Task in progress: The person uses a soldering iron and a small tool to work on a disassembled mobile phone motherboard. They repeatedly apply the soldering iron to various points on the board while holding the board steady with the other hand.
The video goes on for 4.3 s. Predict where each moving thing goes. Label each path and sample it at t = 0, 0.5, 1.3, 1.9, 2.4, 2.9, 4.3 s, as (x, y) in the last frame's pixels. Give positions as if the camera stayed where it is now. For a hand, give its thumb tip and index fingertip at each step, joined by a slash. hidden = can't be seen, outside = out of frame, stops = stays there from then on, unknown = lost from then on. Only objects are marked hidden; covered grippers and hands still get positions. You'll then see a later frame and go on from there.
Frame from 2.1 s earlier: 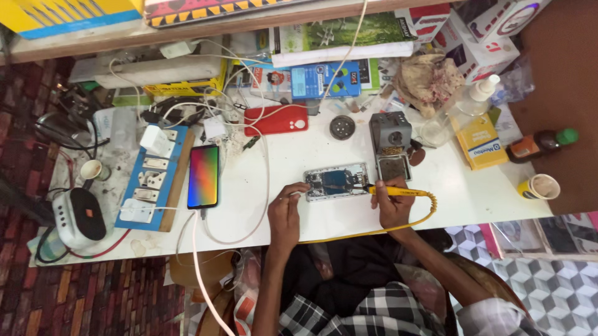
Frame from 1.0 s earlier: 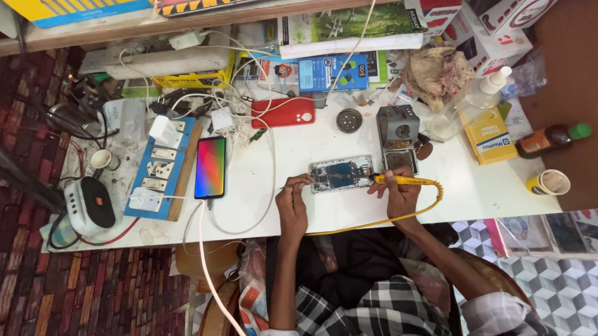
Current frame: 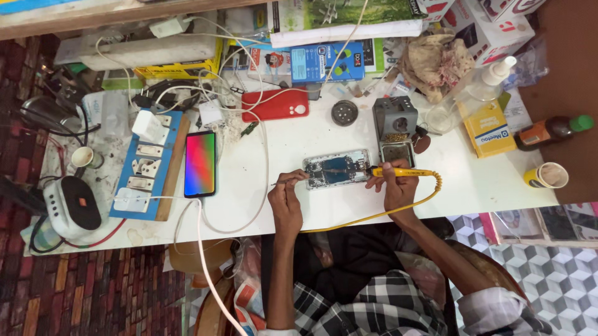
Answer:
yellow soldering iron: (381, 172) (380, 172) (380, 170) (383, 170) (390, 165) (397, 162) (400, 171)
metal tweezers: (298, 179) (298, 179) (297, 179) (297, 179) (292, 191) (314, 162) (297, 166)
disassembled phone with exposed motherboard: (337, 169) (337, 169) (337, 169) (337, 169) (337, 169) (343, 177) (348, 180)
left hand: (291, 178)/(302, 179) (291, 177)/(302, 178) (291, 178)/(300, 179) (291, 178)/(301, 178) (294, 174)/(295, 170) (323, 176)/(310, 165) (295, 160)/(281, 147)
right hand: (387, 163)/(382, 170) (386, 162)/(381, 168) (385, 161)/(380, 168) (390, 165)/(386, 168) (399, 165)/(395, 160) (405, 163)/(400, 157) (411, 163)/(403, 169)

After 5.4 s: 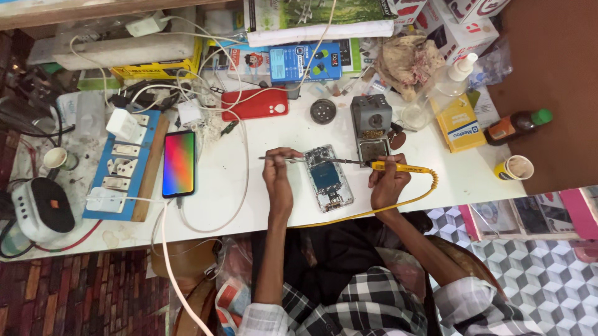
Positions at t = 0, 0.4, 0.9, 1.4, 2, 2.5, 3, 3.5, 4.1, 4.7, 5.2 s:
metal tweezers: (284, 159) (299, 143) (294, 152) (296, 153) (298, 155) (294, 156) (296, 155) (296, 153) (292, 152) stops
left hand: (278, 153)/(289, 151) (286, 141)/(299, 139) (283, 148)/(281, 135) (290, 149)/(295, 146) (293, 151)/(298, 151) (291, 154)/(298, 153) (292, 154)/(298, 156) (291, 152)/(299, 154) (288, 150)/(294, 153) stops

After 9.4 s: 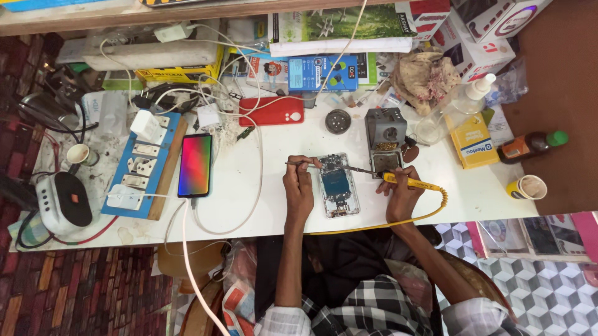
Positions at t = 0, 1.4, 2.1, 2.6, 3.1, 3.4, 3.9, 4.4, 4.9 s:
yellow soldering iron: (390, 177) (395, 168) (394, 169) (402, 175) (402, 180) stops
metal tweezers: (307, 163) (315, 175) (301, 158) (305, 166) (289, 165) (295, 163) (309, 163) (314, 166) (311, 168)
disassembled phone with exposed motherboard: (337, 185) (339, 183) (325, 177) (329, 179) (329, 181) (330, 181) (325, 175) stops
left hand: (303, 161)/(311, 162) (338, 180)/(318, 183) (315, 176)/(296, 164) (316, 178)/(301, 156) (283, 156)/(296, 150) (292, 155)/(301, 149) (307, 155)/(318, 146) (313, 159)/(324, 154) (309, 162)/(320, 158)
right hand: (400, 170)/(398, 178) (417, 169)/(401, 167) (412, 172)/(399, 167) (421, 164)/(403, 173) (421, 168)/(403, 179) (420, 171)/(403, 180) (419, 172)/(408, 182) (415, 173)/(405, 183) (415, 174)/(405, 184)

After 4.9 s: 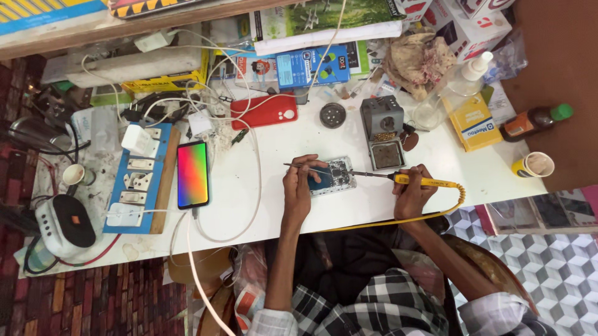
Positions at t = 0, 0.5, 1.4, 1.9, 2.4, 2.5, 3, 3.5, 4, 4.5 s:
left hand: (306, 163)/(317, 158) (306, 162)/(315, 159) (313, 167)/(324, 170) (317, 170)/(320, 170) (316, 166)/(324, 165) (315, 166)/(323, 167) (314, 167)/(321, 170) (311, 168)/(321, 169) (312, 167)/(322, 169) (313, 163)/(325, 164)
right hand: (414, 167)/(405, 178) (413, 165)/(403, 176) (410, 166)/(403, 179) (413, 162)/(399, 175) (417, 161)/(399, 169) (420, 160)/(400, 166) (415, 159)/(400, 169) (413, 159)/(399, 168) (400, 159)/(400, 170) (401, 162)/(402, 175)

